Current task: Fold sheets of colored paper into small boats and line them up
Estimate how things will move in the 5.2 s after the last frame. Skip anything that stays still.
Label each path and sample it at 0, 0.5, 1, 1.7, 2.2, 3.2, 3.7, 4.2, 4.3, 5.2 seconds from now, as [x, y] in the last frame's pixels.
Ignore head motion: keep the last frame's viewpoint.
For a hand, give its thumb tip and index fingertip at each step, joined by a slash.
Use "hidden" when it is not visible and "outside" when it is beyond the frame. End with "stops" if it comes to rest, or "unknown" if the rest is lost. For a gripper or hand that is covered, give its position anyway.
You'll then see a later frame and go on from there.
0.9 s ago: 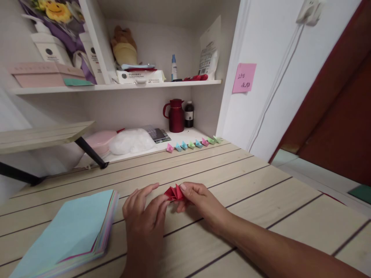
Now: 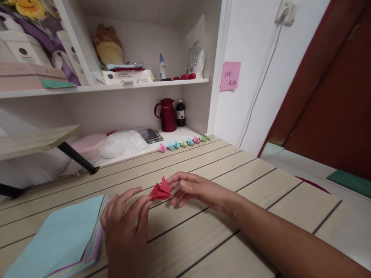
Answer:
red folded paper boat: [161, 191] [172, 200] [169, 202] [167, 203] [166, 209] [166, 218] [162, 216] [162, 215] [162, 215] [165, 214]
left hand: [148, 205]/[151, 199] [163, 209]/[170, 207] [161, 204]/[163, 206] [170, 204]/[174, 212] [166, 202]/[169, 222] [165, 204]/[161, 227] [160, 202]/[159, 227] [161, 203]/[161, 226] [161, 203]/[161, 226] [164, 203]/[163, 223]
right hand: [179, 183]/[167, 186] [173, 195]/[176, 200] [167, 207]/[166, 209] [166, 204]/[169, 203] [164, 203]/[174, 209] [166, 202]/[167, 208] [165, 223]/[159, 205] [166, 218]/[159, 205] [166, 218]/[159, 205] [172, 213]/[164, 209]

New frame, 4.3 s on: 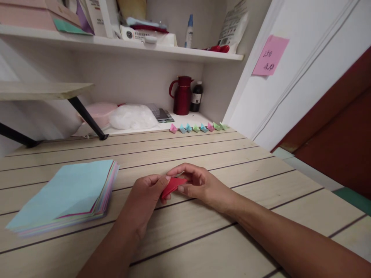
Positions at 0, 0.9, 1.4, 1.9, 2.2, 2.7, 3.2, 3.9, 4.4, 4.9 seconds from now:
red folded paper boat: [173, 186] [175, 186] [181, 169] [179, 170] [182, 171] [179, 178] [180, 180] [180, 175] [173, 169] [177, 172]
left hand: [173, 175]/[170, 196] [175, 176]/[171, 194] [171, 171]/[174, 185] [177, 177]/[174, 169] [181, 182]/[179, 172] [179, 183]/[183, 180] [180, 182]/[182, 193] [182, 178]/[183, 192] [174, 173]/[173, 191] [179, 176]/[176, 191]
right hand: [178, 189]/[170, 177] [181, 187]/[174, 181] [182, 172]/[183, 179] [182, 176]/[186, 182] [187, 175]/[187, 175] [187, 181]/[181, 176] [180, 180]/[173, 180] [179, 177]/[172, 166] [183, 173]/[173, 166] [177, 181]/[181, 183]

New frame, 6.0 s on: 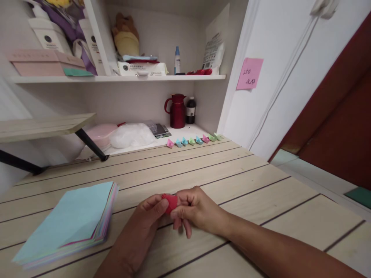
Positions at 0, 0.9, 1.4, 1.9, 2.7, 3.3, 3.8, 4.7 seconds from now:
red folded paper boat: [170, 203] [170, 192] [175, 194] [174, 196] [175, 193] [161, 196] [166, 200] [170, 199]
left hand: [171, 199]/[177, 215] [170, 196]/[170, 206] [175, 197]/[171, 199] [171, 197]/[168, 200] [173, 198]/[168, 201] [141, 191]/[139, 186] [162, 206]/[159, 206] [170, 201]/[171, 202]
right hand: [167, 214]/[178, 219] [170, 208]/[171, 191] [176, 194]/[181, 197] [172, 204]/[169, 188] [180, 198]/[172, 187] [180, 192]/[173, 183] [176, 203]/[169, 186] [173, 203]/[169, 190]

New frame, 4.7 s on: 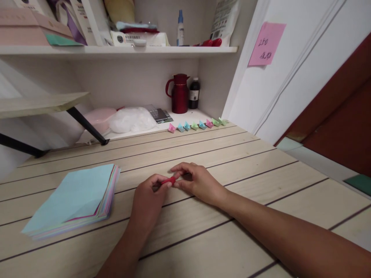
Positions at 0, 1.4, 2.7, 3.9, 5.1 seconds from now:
right hand: [174, 185]/[170, 172] [173, 186]/[170, 174] [175, 190]/[170, 179] [176, 183]/[177, 185] [181, 181]/[169, 172]

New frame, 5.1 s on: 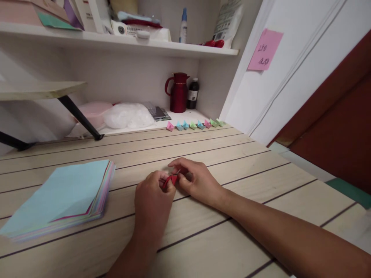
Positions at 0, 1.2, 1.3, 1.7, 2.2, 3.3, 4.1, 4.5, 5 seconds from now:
right hand: [181, 178]/[169, 169] [177, 180]/[171, 177] [178, 180]/[171, 178] [181, 181]/[179, 180] [178, 180]/[177, 178] [178, 179]/[177, 179] [175, 181]/[173, 181] stops

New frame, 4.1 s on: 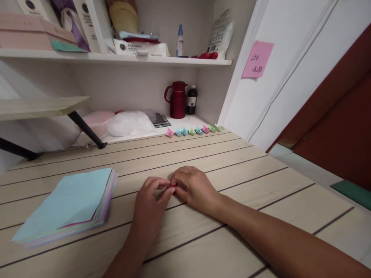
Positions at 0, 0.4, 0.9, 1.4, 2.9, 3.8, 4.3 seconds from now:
left hand: [171, 187]/[171, 185] [168, 184]/[168, 187] [165, 191]/[169, 189] [167, 191]/[169, 191] [167, 196]/[169, 194] [166, 194]/[169, 189] [167, 194]/[169, 190]
right hand: [174, 188]/[172, 188] [176, 189]/[175, 191] [175, 188]/[174, 190] [178, 187]/[175, 187] [184, 191]/[177, 193] [178, 187]/[175, 190] [176, 185]/[177, 186]

